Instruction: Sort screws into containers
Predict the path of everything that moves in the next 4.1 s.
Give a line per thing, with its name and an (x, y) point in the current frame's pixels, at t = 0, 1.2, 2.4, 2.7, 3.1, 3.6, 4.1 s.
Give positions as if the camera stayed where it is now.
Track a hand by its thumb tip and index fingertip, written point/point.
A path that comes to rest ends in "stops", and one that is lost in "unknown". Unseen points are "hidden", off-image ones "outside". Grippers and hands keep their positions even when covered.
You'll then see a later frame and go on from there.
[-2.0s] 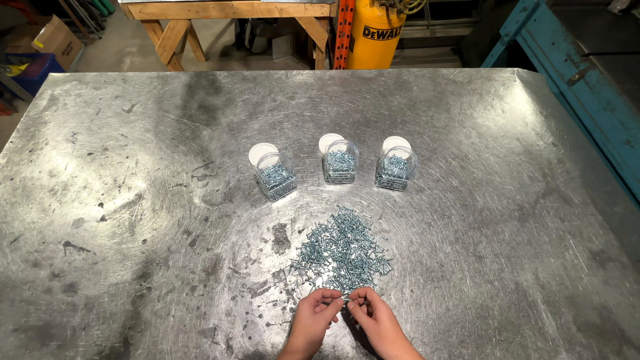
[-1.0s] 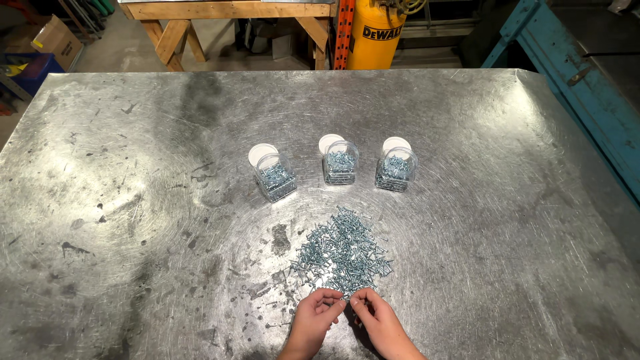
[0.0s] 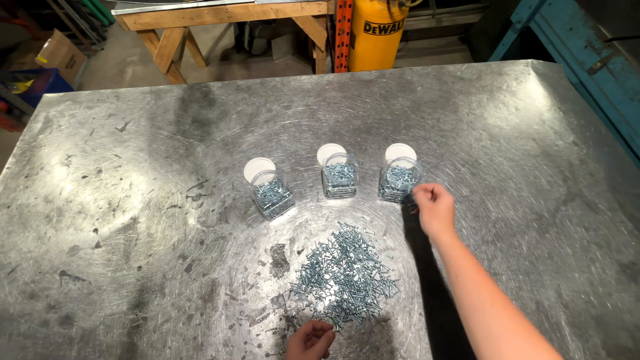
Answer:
small silver screw: hidden (368, 324) (348, 338) stops
left hand: (334, 333)/(333, 330) (337, 342)/(338, 338) (344, 340)/(344, 338) (340, 338)/(341, 340) (340, 336)/(341, 337) stops
right hand: (416, 191)/(414, 190) (364, 328)/(369, 326) (347, 343)/(346, 348) (347, 342)/(341, 345) (345, 337)/(341, 332) (347, 337)/(345, 337) (349, 333)/(351, 345)

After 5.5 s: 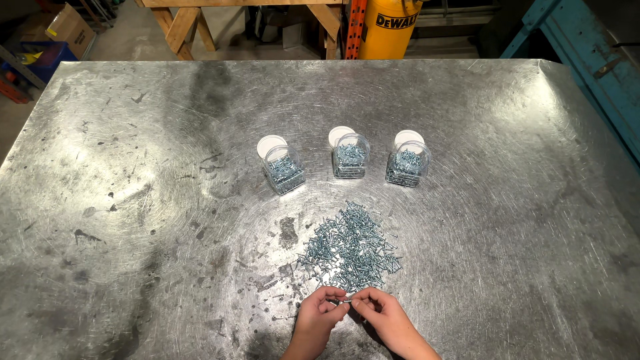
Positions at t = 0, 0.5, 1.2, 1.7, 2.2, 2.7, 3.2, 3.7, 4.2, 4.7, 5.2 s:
small silver screw: (345, 302) (317, 268) (283, 166) hidden hidden hidden hidden hidden hidden hidden hidden
small silver screw: hidden hidden hidden hidden hidden hidden (319, 289) (349, 313) (347, 298) (351, 297) (352, 299)
left hand: (348, 307)/(346, 298) (315, 268)/(318, 268) (283, 166)/(279, 164) (297, 260)/(302, 259) (312, 292)/(310, 289) (314, 289)/(313, 290) (316, 294)/(318, 297) (350, 321)/(351, 321) (350, 301)/(348, 301) stops
right hand: (352, 303)/(349, 305) (357, 302)/(351, 298) (362, 298)/(357, 296) (358, 303)/(352, 301) (357, 306)/(351, 303) (359, 306)/(353, 304) (358, 306)/(352, 304) (355, 310)/(349, 307) (358, 303)/(354, 299) (357, 306)/(354, 293) (360, 298)/(355, 305)

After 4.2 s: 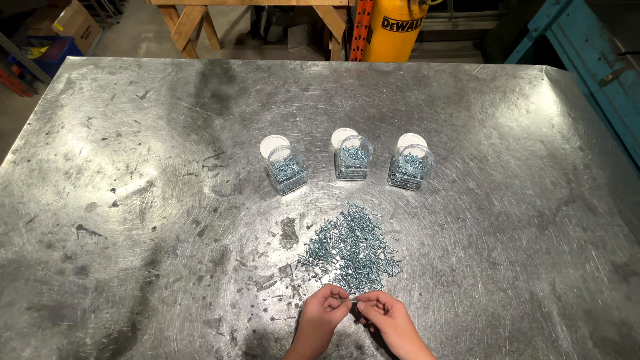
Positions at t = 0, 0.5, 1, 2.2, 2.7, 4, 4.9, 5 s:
small silver screw: (348, 300) (351, 299) (353, 302) (351, 301) (355, 303) (350, 297) (344, 236) (345, 193)
left hand: (351, 304)/(349, 303) (349, 304)/(349, 303) (352, 305)/(351, 302) (352, 306)/(353, 302) (355, 307)/(354, 303) (354, 302)/(352, 302) (345, 236)/(345, 240) (347, 196)/(345, 196)
right hand: (358, 306)/(354, 302) (357, 309)/(355, 296) (360, 301)/(356, 308) (357, 307)/(351, 298) (360, 299)/(359, 314) (354, 310)/(354, 300) (367, 292)/(363, 285) (368, 291)/(364, 284)

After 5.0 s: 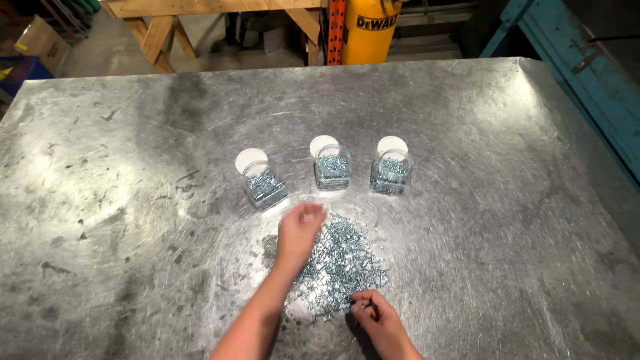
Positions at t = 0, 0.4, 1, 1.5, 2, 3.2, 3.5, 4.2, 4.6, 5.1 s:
left hand: (325, 212)/(323, 211) (325, 154)/(329, 158) (334, 160)/(328, 162) (332, 209)/(331, 213) (333, 301)/(335, 290) (339, 294)/(342, 292) (338, 299)/(341, 296) stops
right hand: (354, 308)/(350, 300) (353, 313)/(350, 306) (350, 302)/(352, 288) (350, 289)/(358, 294) (354, 295)/(357, 292) (346, 294)/(343, 293) (346, 298)/(345, 297) stops

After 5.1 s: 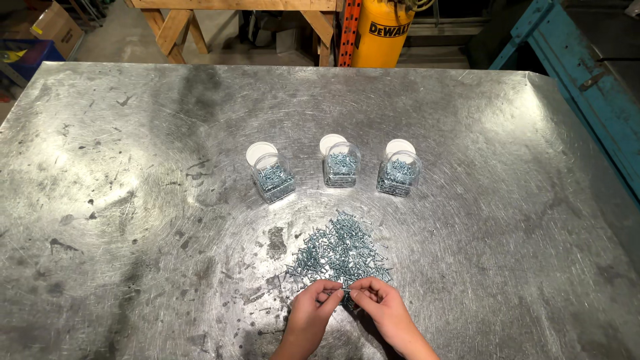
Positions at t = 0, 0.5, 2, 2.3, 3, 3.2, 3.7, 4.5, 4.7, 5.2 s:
small silver screw: (344, 290) (346, 290) (344, 296) (336, 302) (332, 305) (334, 306) (335, 323) (348, 310) (346, 311) (342, 306)
small silver screw: (350, 290) (352, 289) (384, 264) (417, 191) hidden hidden hidden hidden hidden hidden
small silver screw: hidden hidden hidden hidden hidden hidden (366, 288) (354, 312) (351, 312) (347, 306)
left hand: (340, 294)/(343, 292) (345, 295)/(348, 291) (347, 302)/(347, 294) (337, 309)/(336, 301) (333, 311)/(333, 305) (334, 313)/(336, 307) (334, 330)/(338, 327) (346, 314)/(348, 301) (345, 314)/(347, 311) (340, 311)/(341, 305)
right hand: (352, 294)/(349, 291) (357, 291)/(353, 292) (388, 263)/(385, 268) (420, 191)/(417, 194) (400, 244)/(395, 240) (372, 298)/(375, 292) (366, 290)/(369, 289) (355, 315)/(355, 314) (353, 315)/(351, 313) (349, 310)/(346, 309)

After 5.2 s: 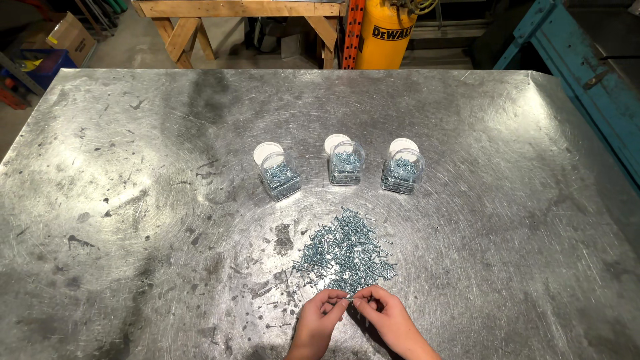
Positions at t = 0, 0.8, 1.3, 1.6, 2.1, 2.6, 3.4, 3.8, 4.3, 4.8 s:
left hand: (346, 304)/(347, 299) (347, 302)/(349, 299) (347, 301)/(349, 297) (348, 301)/(352, 301) (351, 300)/(354, 302) (352, 303)/(351, 298) (350, 305)/(349, 300) (357, 305)/(354, 298) (360, 307)/(360, 304) (357, 306)/(361, 304)

